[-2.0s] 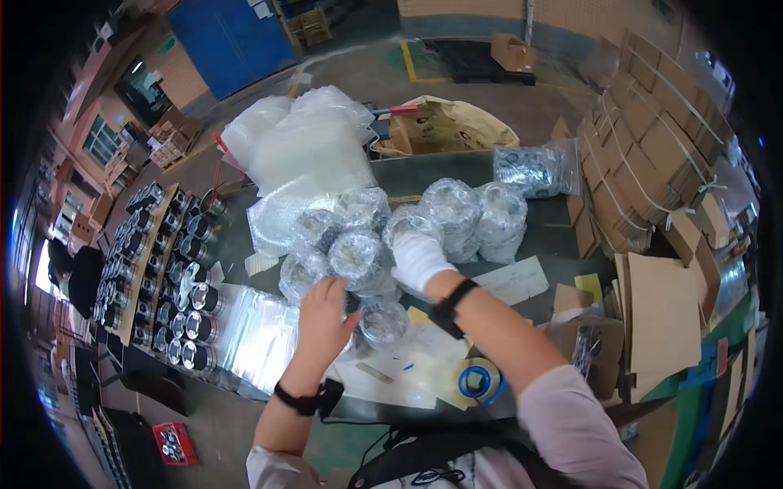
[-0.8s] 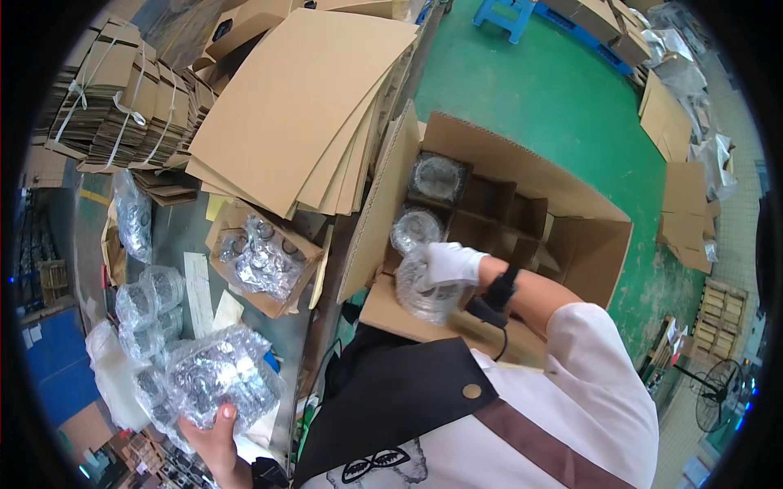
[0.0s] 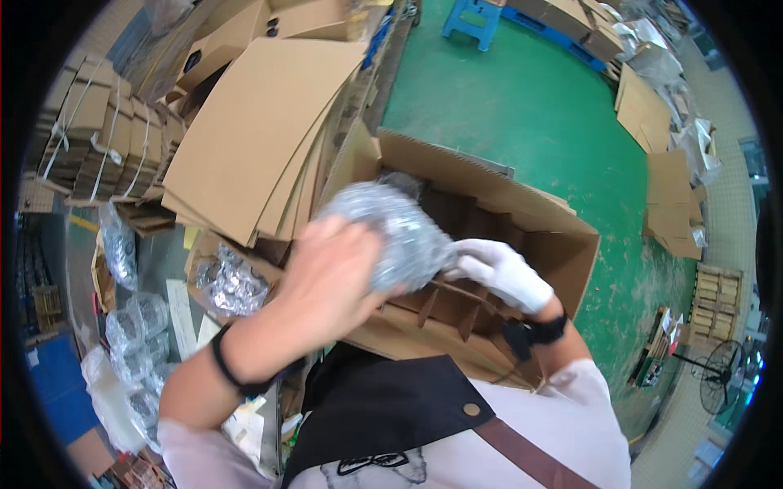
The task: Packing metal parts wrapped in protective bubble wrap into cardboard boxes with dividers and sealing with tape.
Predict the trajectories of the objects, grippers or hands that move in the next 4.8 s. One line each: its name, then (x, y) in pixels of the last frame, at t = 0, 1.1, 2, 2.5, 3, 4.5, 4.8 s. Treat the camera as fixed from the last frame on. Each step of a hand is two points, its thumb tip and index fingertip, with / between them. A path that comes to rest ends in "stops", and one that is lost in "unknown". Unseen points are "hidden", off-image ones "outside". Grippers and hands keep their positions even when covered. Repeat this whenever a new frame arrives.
bubble-wrapped metal part: (389, 238) (448, 198) stops
bubble-wrapped metal part: (203, 419) (203, 419) (201, 429) (436, 229) (431, 243) stops
bubble-wrapped metal part: (182, 444) (182, 444) (222, 452) (209, 383) (433, 298) hidden hidden
bubble-wrapped metal part: (130, 363) (130, 363) (130, 363) (130, 363) hidden (132, 377) (224, 329)
left hand: (395, 291)/(373, 250) (228, 405)/(222, 397) (243, 447)/(224, 447) (213, 421)/(195, 400) (420, 306)/(423, 297) (188, 434)/(191, 446) (177, 441)/(173, 436)
right hand: (462, 262)/(446, 252) (568, 265)/(559, 243) (203, 420)/(200, 410) (444, 232)/(445, 222) (538, 228)/(534, 217) (136, 376)/(135, 357) (244, 334)/(243, 307)

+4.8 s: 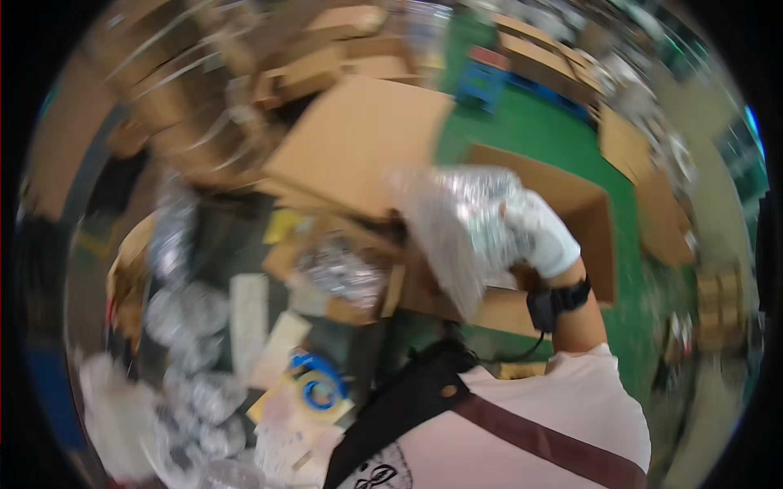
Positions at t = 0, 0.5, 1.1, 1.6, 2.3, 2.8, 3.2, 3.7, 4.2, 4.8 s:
bubble-wrapped metal part: (465, 226) (546, 226) stops
bubble-wrapped metal part: (230, 477) (512, 228) (537, 262) hidden hidden hidden (540, 259) stops
bubble-wrapped metal part: (175, 315) (175, 315) (175, 315) (175, 315) (192, 299) (534, 219) (575, 231) (564, 237) (569, 234) (569, 234)
bubble-wrapped metal part: hidden hidden hidden hidden (231, 450) (281, 403) (386, 300) (547, 292) (531, 301) (537, 292)
left hand: (219, 456)/(210, 450) (523, 258)/(490, 231) (532, 287)/(535, 277) (532, 266)/(523, 225) (255, 449)/(237, 448) (237, 424)/(221, 415) (398, 343)/(367, 325) (540, 306)/(539, 299) (529, 314)/(527, 309) (357, 385)/(338, 377)
right hand: (504, 214)/(479, 213) (534, 227)/(534, 227) (649, 243)/(643, 238) (562, 239)/(553, 236) (193, 309)/(189, 290) (550, 225)/(536, 215) (567, 227)/(570, 223) (557, 238)/(554, 237) (566, 256)/(565, 260) (565, 258)/(568, 258)

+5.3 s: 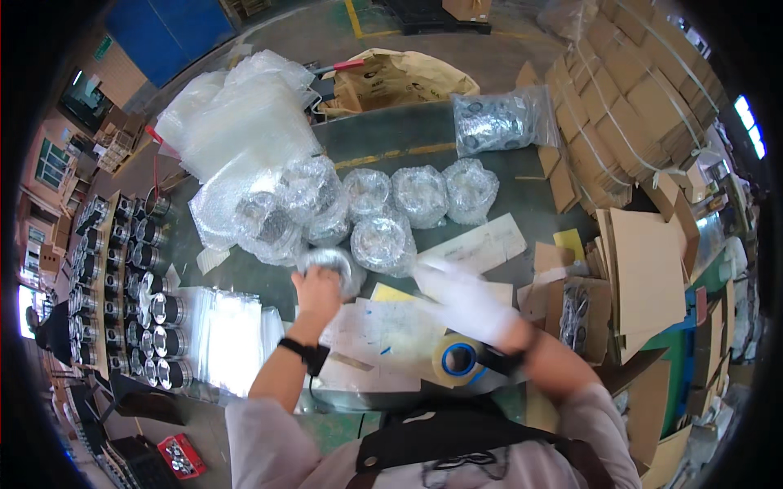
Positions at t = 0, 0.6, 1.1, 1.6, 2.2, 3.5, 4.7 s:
bubble-wrapped metal part: (613, 451) (613, 451) (613, 451) (613, 451) (613, 451) (613, 451) (598, 462)
bubble-wrapped metal part: (383, 242) (630, 401) (595, 463) (599, 474) stops
bubble-wrapped metal part: (330, 271) (471, 334) (611, 383) (586, 481) (556, 473) (567, 488) (567, 488)
cardboard box with dividers: (601, 431) (601, 431) (601, 431) (601, 431) (601, 431) (587, 442) (597, 447)
left hand: (343, 300)/(332, 286) (358, 312)/(337, 286) (607, 402)/(592, 360) (573, 483)/(576, 469) (545, 468)/(545, 467) (601, 404)/(600, 398) (576, 430)/(579, 409)
right hand: (429, 296)/(425, 271) (622, 422)/(619, 399) (591, 457)/(589, 456) outside/(651, 487) outside (619, 488)/(626, 485) (590, 461)/(594, 457)

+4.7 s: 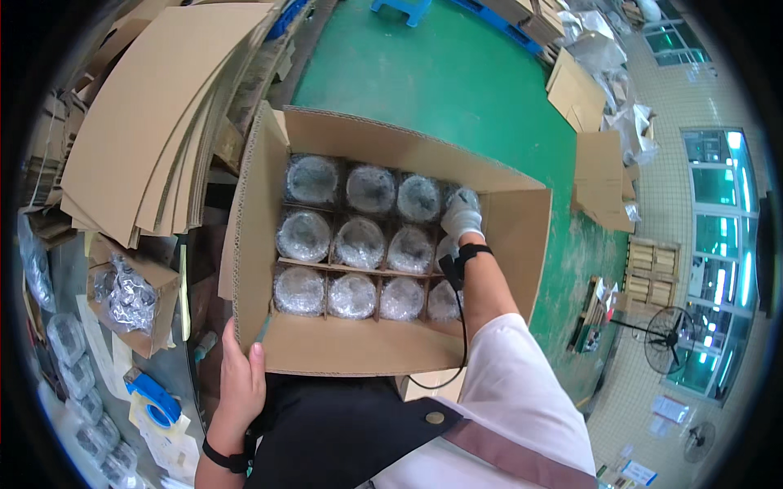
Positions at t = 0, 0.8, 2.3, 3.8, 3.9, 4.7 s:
bunch of bagged black rings: (126, 296) (126, 296) (88, 327) (339, 330) (328, 349) (292, 372)
left hand: (255, 349)/(236, 319) (267, 343)/(249, 311) (97, 303)/(90, 277) (325, 298)/(321, 282) (323, 310)/(319, 295) (296, 367)/(298, 338)
right hand: (449, 217)/(452, 204) (466, 207)/(467, 200) (197, 321)/(213, 285) (383, 200)/(377, 204) (334, 263)/(332, 260) (308, 252)/(318, 231)

